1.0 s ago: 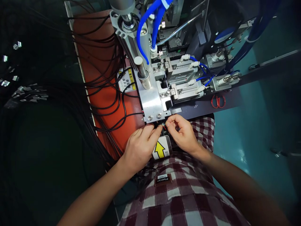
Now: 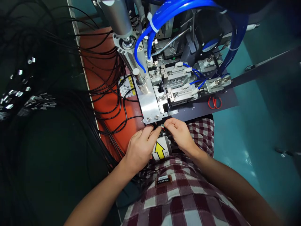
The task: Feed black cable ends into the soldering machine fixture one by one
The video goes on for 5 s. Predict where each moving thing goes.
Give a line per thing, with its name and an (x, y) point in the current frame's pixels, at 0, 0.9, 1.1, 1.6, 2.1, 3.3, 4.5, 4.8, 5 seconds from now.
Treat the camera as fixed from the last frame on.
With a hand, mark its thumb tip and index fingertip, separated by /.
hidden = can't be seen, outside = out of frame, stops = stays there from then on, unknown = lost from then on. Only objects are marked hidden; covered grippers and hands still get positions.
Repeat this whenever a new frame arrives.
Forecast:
black cable with stripped end: (162, 127) (162, 127) (161, 128) (161, 128) (162, 127) (146, 132) (138, 117) (123, 125) (123, 125)
left hand: (153, 136)/(160, 128) (154, 135)/(159, 128) (154, 136)/(159, 129) (150, 138)/(158, 128) (152, 138)/(162, 128) (139, 146)/(141, 131) (134, 129)/(138, 118) (132, 165)/(143, 158) (135, 165)/(143, 160)
right hand: (165, 123)/(165, 127) (166, 122)/(166, 128) (163, 122)/(165, 127) (163, 121)/(164, 128) (163, 121)/(164, 127) (170, 119)/(168, 126) (180, 123)/(177, 128) (188, 127)/(184, 132) (182, 136)/(178, 137)

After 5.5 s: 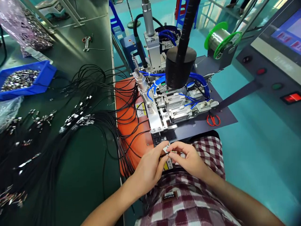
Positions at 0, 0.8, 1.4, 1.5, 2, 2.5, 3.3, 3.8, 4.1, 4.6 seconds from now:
left hand: (165, 158)/(168, 145) (165, 147)/(165, 148) (163, 147)/(164, 149) (163, 147)/(164, 150) (163, 148)/(164, 151) (164, 152)/(165, 154) (164, 149)/(164, 153) (166, 150)/(166, 155) (166, 150)/(166, 155) (164, 149)/(163, 153)
right hand: (170, 153)/(168, 150) (167, 147)/(168, 150) (166, 149)/(167, 152) (167, 148)/(168, 150) (165, 148)/(167, 150) (166, 148)/(168, 152) (168, 152)/(170, 155) (169, 153)/(170, 158) (169, 149)/(171, 154) (167, 150)/(168, 153)

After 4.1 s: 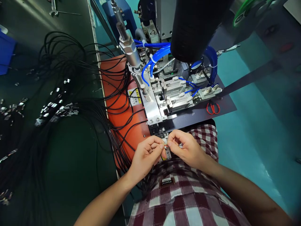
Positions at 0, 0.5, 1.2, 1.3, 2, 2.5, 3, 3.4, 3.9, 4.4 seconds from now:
black cable with stripped end: (166, 145) (164, 144) (163, 142) (163, 142) (162, 141) (162, 141) (163, 141) (165, 142) (166, 143) (163, 129)
left hand: (166, 143)/(165, 147) (163, 141)/(163, 145) (163, 142)/(162, 145) (164, 142)/(163, 145) (162, 141)/(162, 145) (163, 141)/(162, 144) (164, 141)/(162, 145) (165, 148)/(167, 146) (167, 144)/(166, 145) (153, 138)/(162, 131)
right hand: (169, 141)/(171, 146) (167, 142)/(168, 144) (165, 142)/(166, 144) (165, 142)/(166, 143) (164, 142)/(166, 143) (163, 142)/(166, 144) (165, 140)/(166, 143) (166, 140)/(168, 146) (169, 140)/(171, 145) (165, 126)/(168, 131)

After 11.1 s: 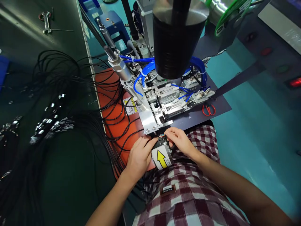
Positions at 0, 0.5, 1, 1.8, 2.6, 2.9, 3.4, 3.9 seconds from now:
black cable with stripped end: (159, 137) (159, 137) (159, 136) (160, 136) (147, 144) (140, 131) (121, 138) (121, 138)
left hand: (151, 145)/(159, 138) (150, 144)/(159, 138) (153, 147)/(159, 137) (153, 146)/(160, 136) (145, 156)/(143, 143) (141, 144)/(140, 131) (126, 173)/(131, 172) (117, 189)/(129, 181)
right hand: (163, 133)/(165, 137) (162, 131)/(164, 136) (162, 131)/(165, 138) (161, 131)/(164, 136) (173, 126)/(171, 132) (175, 127)/(173, 133) (183, 133)/(183, 139) (121, 173)/(128, 179)

